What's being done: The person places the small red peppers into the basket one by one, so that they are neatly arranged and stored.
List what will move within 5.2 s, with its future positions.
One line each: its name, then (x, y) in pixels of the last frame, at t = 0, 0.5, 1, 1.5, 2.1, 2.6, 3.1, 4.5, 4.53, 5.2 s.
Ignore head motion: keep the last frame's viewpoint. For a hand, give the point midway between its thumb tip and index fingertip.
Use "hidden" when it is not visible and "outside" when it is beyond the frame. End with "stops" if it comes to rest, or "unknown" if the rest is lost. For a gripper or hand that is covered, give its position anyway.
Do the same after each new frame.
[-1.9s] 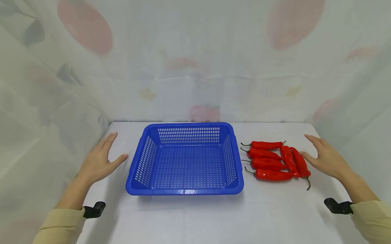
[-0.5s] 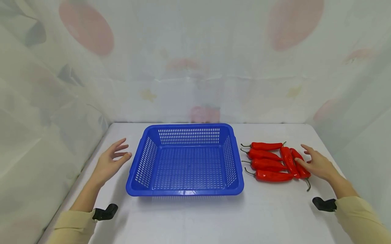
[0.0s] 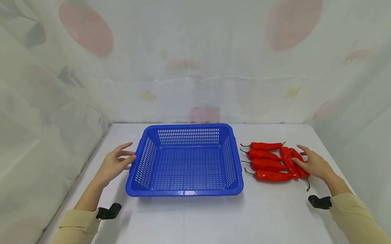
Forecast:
red pepper: (300, 165) (300, 164) (301, 163) (303, 163) (307, 165) (308, 165) (308, 165) (318, 166) (318, 166) (315, 167)
right hand: (292, 155) (292, 156) (294, 155) (298, 156) (305, 157) (310, 157) (309, 161) (318, 167) stops

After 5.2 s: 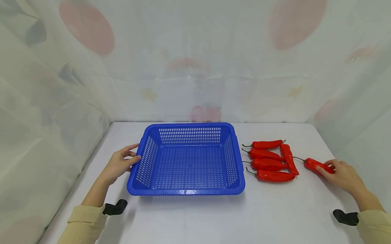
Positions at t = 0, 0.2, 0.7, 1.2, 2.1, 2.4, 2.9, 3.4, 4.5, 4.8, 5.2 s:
red pepper: (318, 167) (317, 167) (317, 168) (317, 168) (313, 157) (308, 152) (297, 145) (283, 140) (251, 132) (244, 130) (235, 131)
right hand: (319, 170) (317, 169) (314, 169) (315, 169) (310, 157) (304, 152) (293, 145) (280, 139) (248, 128) (239, 125) (228, 125)

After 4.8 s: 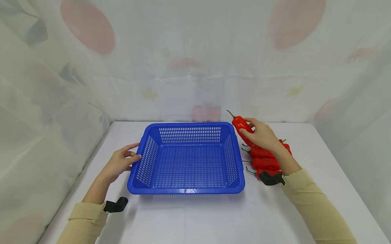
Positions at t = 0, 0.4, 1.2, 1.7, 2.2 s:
red pepper: (244, 130) (235, 131) (212, 137) (200, 141) (189, 144)
right hand: (239, 125) (228, 125) (203, 128) (193, 131) (183, 135)

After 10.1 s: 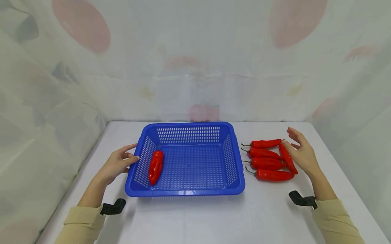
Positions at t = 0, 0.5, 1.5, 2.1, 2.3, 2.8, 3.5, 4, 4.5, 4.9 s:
red pepper: (288, 159) (288, 159) (288, 158) (288, 158) (288, 158) (289, 157) (289, 157) (290, 157) (291, 153) (287, 148)
right hand: (284, 137) (288, 141) (286, 150) (285, 151) (285, 152) (286, 152) (285, 152) (287, 153) (288, 148) (285, 143)

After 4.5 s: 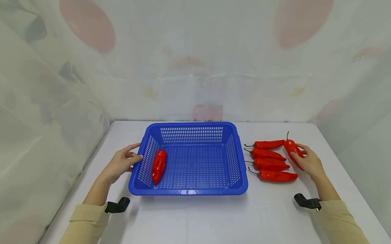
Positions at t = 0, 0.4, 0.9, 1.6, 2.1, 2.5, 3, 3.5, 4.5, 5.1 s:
red pepper: (294, 154) (291, 149) (281, 144) (271, 141) (263, 137) (255, 134) (244, 132) (234, 130) (211, 134) (196, 140)
right hand: (292, 149) (288, 144) (280, 139) (269, 133) (261, 128) (254, 124) (242, 122) (231, 121) (207, 125) (191, 131)

